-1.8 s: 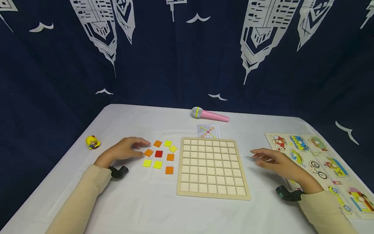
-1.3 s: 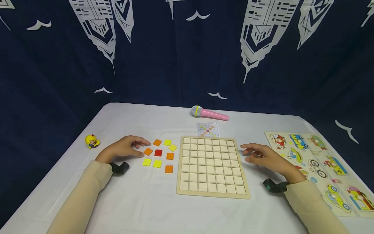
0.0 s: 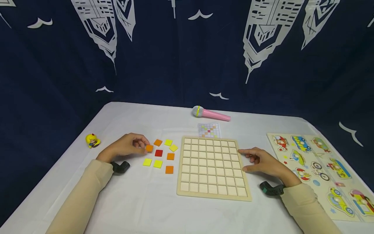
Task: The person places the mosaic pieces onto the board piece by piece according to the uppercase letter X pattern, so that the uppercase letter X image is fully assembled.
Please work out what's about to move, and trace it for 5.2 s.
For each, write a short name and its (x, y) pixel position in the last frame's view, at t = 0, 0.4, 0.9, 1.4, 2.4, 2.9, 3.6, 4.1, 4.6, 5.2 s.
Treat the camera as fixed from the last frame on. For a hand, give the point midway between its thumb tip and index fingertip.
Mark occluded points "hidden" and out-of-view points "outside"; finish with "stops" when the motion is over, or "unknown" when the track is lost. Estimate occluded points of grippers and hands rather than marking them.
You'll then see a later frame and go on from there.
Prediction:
orange square tile: (149, 149) (157, 146) (171, 144) (183, 143) (194, 146) stops
left hand: (152, 149) (159, 147) (172, 145) (184, 144) (197, 147) (196, 148) (190, 141) (177, 136) (171, 142) (169, 142)

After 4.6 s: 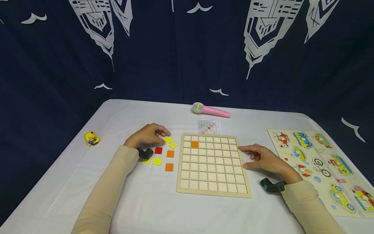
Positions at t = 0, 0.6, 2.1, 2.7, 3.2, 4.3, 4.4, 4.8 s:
yellow square tile: (168, 140) (168, 138) (197, 136) (211, 141) (220, 142) (226, 145) stops
left hand: (171, 139) (169, 140) (198, 138) (213, 142) (222, 143) (228, 147) stops

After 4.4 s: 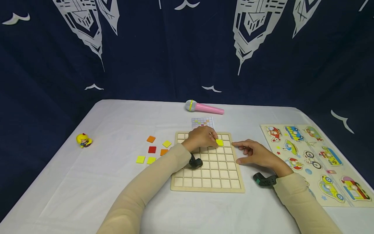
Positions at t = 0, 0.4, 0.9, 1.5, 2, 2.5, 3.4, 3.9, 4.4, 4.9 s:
orange square tile: (151, 139) (151, 139) (151, 139) (151, 139) (151, 139) (151, 139) (150, 139) (150, 138) (150, 136) (158, 135)
left hand: (221, 144) (220, 142) (211, 138) (189, 139) (167, 134) (154, 130) (154, 139) (153, 139) (153, 137) (160, 137)

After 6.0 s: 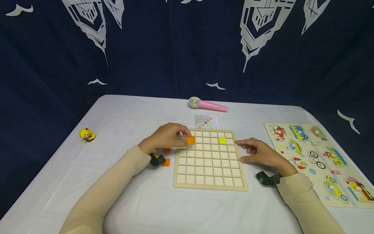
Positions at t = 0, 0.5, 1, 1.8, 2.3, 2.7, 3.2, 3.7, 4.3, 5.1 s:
orange square tile: (191, 140) (197, 144) (199, 146) stops
yellow square tile: (143, 156) (143, 156) (143, 156) (143, 156) (143, 156) (143, 156) (143, 156) (143, 156) (144, 155) (154, 148)
left hand: (192, 141) (199, 146) (200, 147) (198, 145) (187, 139) (172, 144) (154, 150) (146, 156) (146, 157) (156, 151)

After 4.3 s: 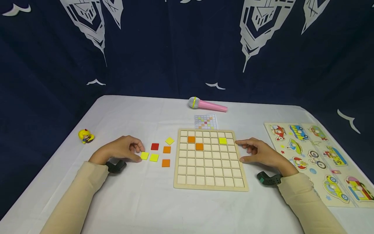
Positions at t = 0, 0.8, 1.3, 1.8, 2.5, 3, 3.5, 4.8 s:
yellow square tile: (144, 155) (154, 149) (171, 148) (186, 145) (205, 142) (213, 145) (215, 146) (216, 147)
left hand: (146, 157) (156, 151) (172, 150) (187, 146) (206, 144) (214, 146) (217, 147) (202, 138)

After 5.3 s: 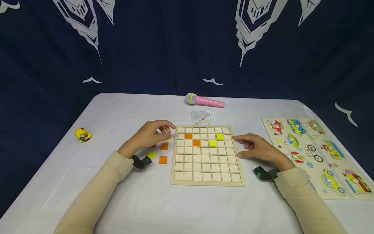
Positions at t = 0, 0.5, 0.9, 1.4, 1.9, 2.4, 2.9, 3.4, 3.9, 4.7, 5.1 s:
red square tile: (152, 144) (152, 144) (152, 144) (152, 141) (154, 136) (160, 132) (171, 136) (183, 138) (193, 142) (204, 149) (205, 150)
left hand: (177, 133) (159, 138) (155, 142) (155, 141) (156, 138) (161, 135) (173, 138) (185, 140) (194, 144) (205, 151) (206, 151)

